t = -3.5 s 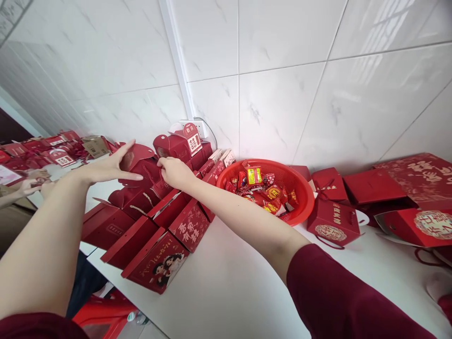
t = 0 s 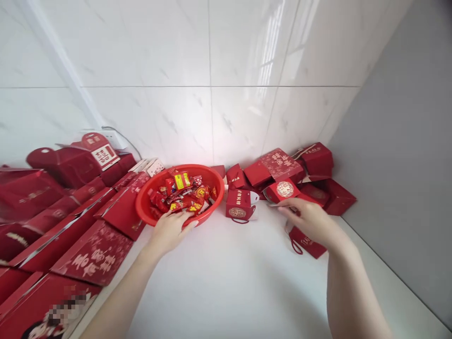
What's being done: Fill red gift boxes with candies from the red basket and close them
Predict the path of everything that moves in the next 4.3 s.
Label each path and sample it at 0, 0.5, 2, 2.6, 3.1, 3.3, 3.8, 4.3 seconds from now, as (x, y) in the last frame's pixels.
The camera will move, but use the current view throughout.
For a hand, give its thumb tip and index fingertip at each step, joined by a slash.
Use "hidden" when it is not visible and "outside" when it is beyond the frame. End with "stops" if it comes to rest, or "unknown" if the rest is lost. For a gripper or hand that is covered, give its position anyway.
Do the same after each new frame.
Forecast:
small red gift box with white interior: (309, 238) (291, 225) (227, 263) (225, 265) (228, 267) (227, 268) (222, 275) (222, 265)
left hand: (194, 221)/(192, 214) (196, 218)/(190, 214) (205, 248)/(201, 253) (209, 256)/(212, 257) (216, 276)/(211, 255) (206, 269)/(219, 241) (210, 262)/(220, 239) (222, 301)/(207, 231)
right hand: (283, 208)/(279, 208) (304, 208)/(307, 214) (247, 257)/(235, 262) (231, 242)/(226, 228) (224, 245)/(219, 245) (219, 241)/(223, 250) (225, 305)/(217, 249) (223, 298)/(233, 231)

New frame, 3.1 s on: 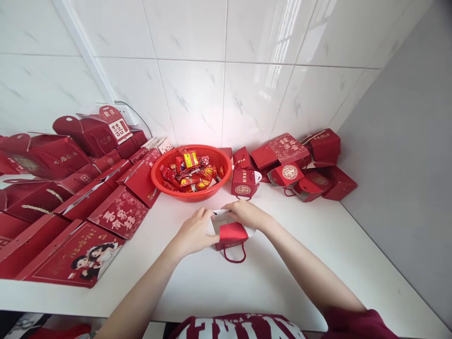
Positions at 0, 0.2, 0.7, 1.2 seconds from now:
left hand: (221, 235)/(217, 220) (212, 230)/(224, 209) (216, 224)/(225, 208) (225, 253)/(213, 201)
right hand: (228, 213)/(223, 213) (224, 210)/(226, 218) (228, 255)/(222, 215) (226, 251)/(237, 202)

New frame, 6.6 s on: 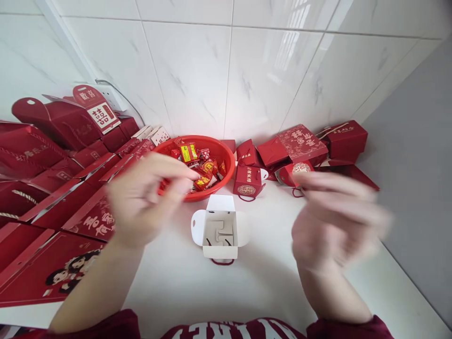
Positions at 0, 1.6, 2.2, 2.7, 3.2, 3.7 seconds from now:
left hand: (199, 192)/(206, 190) (218, 258)/(211, 202) (218, 257)/(212, 204) stops
right hand: (258, 208)/(246, 193) (183, 183)/(187, 182) (191, 189)/(194, 187) (191, 179)/(192, 181) (197, 181)/(199, 178) (191, 169)/(193, 170)

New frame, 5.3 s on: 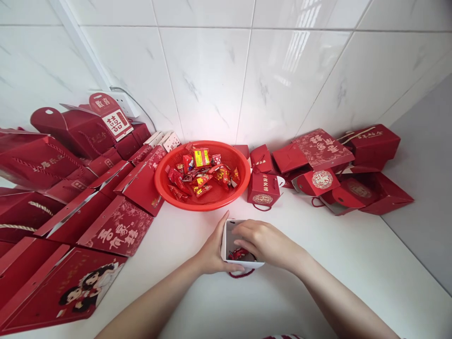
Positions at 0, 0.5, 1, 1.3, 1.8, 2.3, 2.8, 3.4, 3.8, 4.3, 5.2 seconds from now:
small red gift box with white interior: (242, 245) (244, 239) (245, 237) (245, 237) (245, 236) (245, 236) (245, 236) (244, 236) (245, 239) (246, 244) (246, 240)
small red wrapped candy: hidden hidden hidden hidden hidden hidden hidden (203, 163) (237, 223) (232, 237) (232, 237)
left hand: (242, 273)/(227, 211) (205, 190)/(206, 177) (201, 152)/(196, 162) (195, 156)/(193, 158) (208, 177)/(215, 166) (208, 177)/(208, 167) (203, 181)/(203, 166) (211, 166)/(209, 163) (240, 225)/(241, 223) (249, 277)/(241, 222) (242, 269)/(237, 218)
right hand: (237, 244)/(238, 248) (248, 255)/(233, 252) (246, 257)/(233, 254) (247, 258)/(233, 253) (242, 265)/(234, 253) (244, 264)/(234, 253) (243, 265)/(233, 253) (243, 264)/(233, 253) (246, 260)/(233, 254) (249, 262)/(245, 251) (203, 199)/(199, 201)

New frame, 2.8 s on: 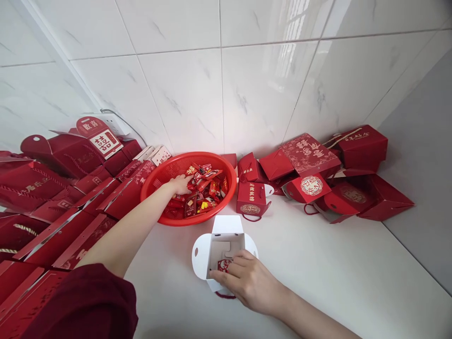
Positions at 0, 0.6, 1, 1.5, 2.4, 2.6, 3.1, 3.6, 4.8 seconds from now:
small red wrapped candy: hidden (193, 175) (216, 241) (215, 254) stops
left hand: (193, 194)/(194, 178) (199, 179)/(198, 176) (213, 245)/(216, 242) (229, 302)/(221, 239) (224, 292)/(219, 234) (223, 295)/(220, 235) (223, 297)/(220, 236) (224, 296)/(220, 236) (224, 289)/(216, 236)
right hand: (221, 288)/(212, 274) (221, 286)/(212, 274) (225, 282)/(212, 275) (229, 284)/(223, 271) (186, 215)/(183, 217) (183, 218)/(173, 214) (198, 193)/(198, 189) (198, 199)/(196, 193) (206, 198)/(197, 194)

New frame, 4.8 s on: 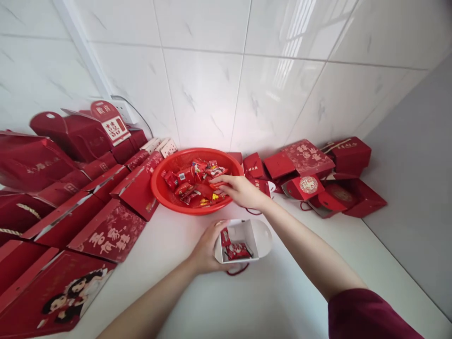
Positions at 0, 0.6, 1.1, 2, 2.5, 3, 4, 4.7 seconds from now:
slim orange-red wrapped candy: (216, 185) (263, 209) (232, 184) hidden hidden hidden hidden hidden
red candy packet with white dots: hidden hidden hidden hidden hidden hidden (230, 197) (235, 235)
left hand: (236, 271)/(229, 222) (238, 269)/(231, 223) (236, 270)/(230, 222) (236, 272)/(233, 222) (234, 272)/(232, 222) (234, 270)/(230, 222) (236, 263)/(228, 218) (206, 240)/(207, 219)
right hand: (221, 187)/(211, 183) (267, 212)/(269, 208) (238, 187)/(234, 183) (221, 174)/(209, 166) (212, 167)/(213, 163) (211, 175)/(212, 170) (232, 198)/(225, 192) (275, 246)/(271, 230)

